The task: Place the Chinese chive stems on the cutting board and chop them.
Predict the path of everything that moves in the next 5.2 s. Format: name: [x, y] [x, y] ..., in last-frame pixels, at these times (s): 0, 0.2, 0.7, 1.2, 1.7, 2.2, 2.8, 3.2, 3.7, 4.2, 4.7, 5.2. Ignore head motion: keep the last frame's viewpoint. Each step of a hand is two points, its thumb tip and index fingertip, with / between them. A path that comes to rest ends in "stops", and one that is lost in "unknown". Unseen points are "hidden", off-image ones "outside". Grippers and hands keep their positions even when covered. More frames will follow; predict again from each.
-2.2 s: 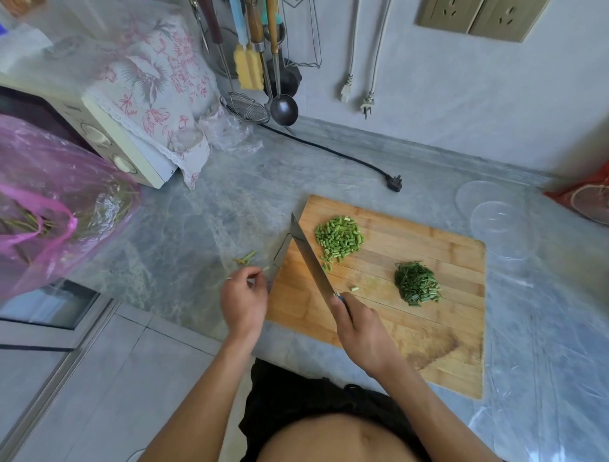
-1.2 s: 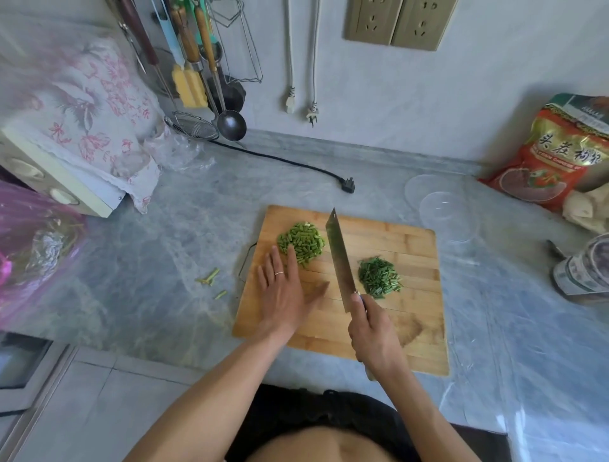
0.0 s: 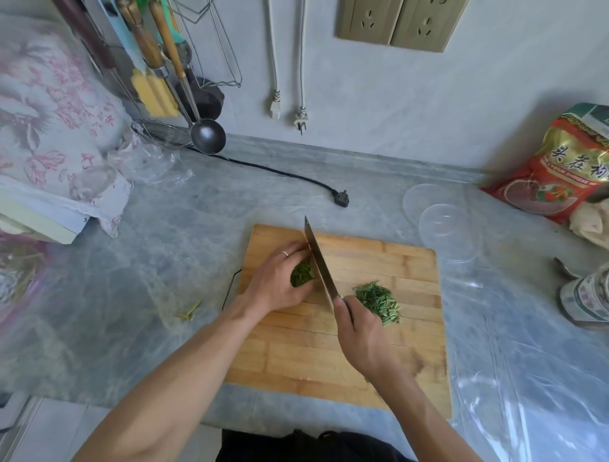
cleaver with blue handle: [321, 264] [324, 267] [325, 270] [322, 276] [330, 285] [322, 291] [249, 299] [249, 287] [245, 301] [354, 302] [389, 312] [377, 306]
pile of light green chopped chive stems: [303, 271] [295, 278] [299, 286] [299, 285] [289, 287] [291, 284] [287, 284] [287, 284] [287, 284] [282, 276] [287, 283] [287, 283]
left hand: [319, 277]/[314, 250] [299, 263]/[296, 247] [316, 312]/[301, 253] [311, 293]/[308, 262] [259, 293]/[265, 283] [281, 273]/[262, 248] [230, 265]/[228, 251] [209, 273]/[222, 268] [229, 264]/[244, 266] [295, 281]/[304, 282] [322, 302]/[332, 304] [304, 313]/[314, 312]
right hand: [338, 298]/[343, 323] [339, 305]/[345, 332] [338, 307]/[342, 332] [337, 311]/[342, 337] [343, 317]/[345, 345] [334, 326]/[335, 353] [277, 327]/[277, 358] [275, 328]/[281, 352] [263, 347]/[279, 333] [372, 339]/[358, 363] [397, 347]/[392, 375] [382, 341]/[379, 367]

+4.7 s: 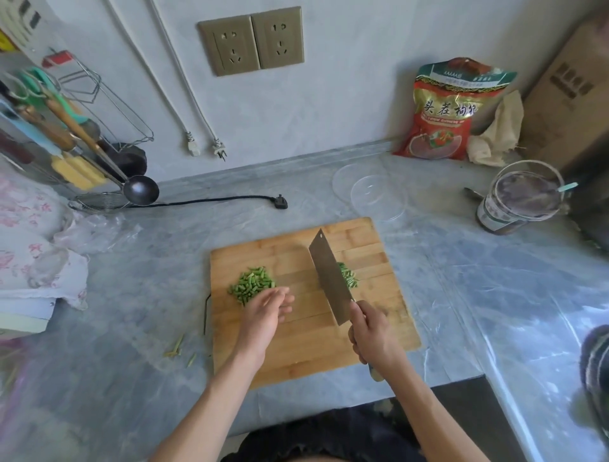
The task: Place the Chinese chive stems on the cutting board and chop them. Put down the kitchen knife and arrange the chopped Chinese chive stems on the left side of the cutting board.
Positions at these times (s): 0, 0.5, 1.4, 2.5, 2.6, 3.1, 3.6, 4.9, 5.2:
cleaver with blue handle: [330, 276] [317, 276] [278, 277] [399, 243] [409, 248] [406, 256] stops
small bunch of chive stem scraps: [175, 349] [175, 349] [175, 349] [175, 349] [175, 349] [175, 349] [175, 349] [190, 344] [141, 346]
left hand: [281, 292]/[290, 290] [270, 306]/[278, 303] [233, 316]/[250, 312] [312, 282]/[324, 285] [328, 282]/[338, 285] [329, 277]/[310, 270] [309, 288]/[309, 281] [181, 350]/[193, 340] [150, 356]/[145, 348]
right hand: [351, 303]/[356, 327] [338, 303]/[343, 325] [282, 314]/[285, 329] [406, 286]/[410, 282] [413, 292]/[421, 286] [416, 299]/[421, 294] [370, 287]/[371, 279] [214, 366]/[218, 361] [203, 361]/[207, 359]

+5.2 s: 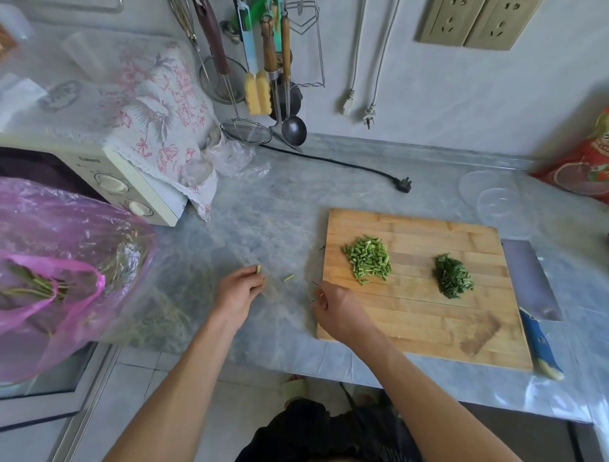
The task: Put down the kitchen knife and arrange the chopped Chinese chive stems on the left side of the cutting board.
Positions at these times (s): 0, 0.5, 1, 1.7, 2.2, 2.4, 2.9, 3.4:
small bunch of chive stem scraps: [258, 270] [245, 295] [260, 307] [249, 329] [251, 311] [252, 321] outside outside
left hand: [263, 280]/[263, 272] [251, 296]/[248, 289] [264, 312]/[262, 302] [254, 327]/[251, 319] [258, 312]/[254, 305] [257, 324]/[255, 315] outside outside/[444, 460]
right hand: [319, 302]/[321, 301] [300, 276]/[287, 263] [309, 309]/[306, 299] [304, 311]/[289, 297] [306, 296]/[300, 283] [336, 326]/[325, 314] outside outside

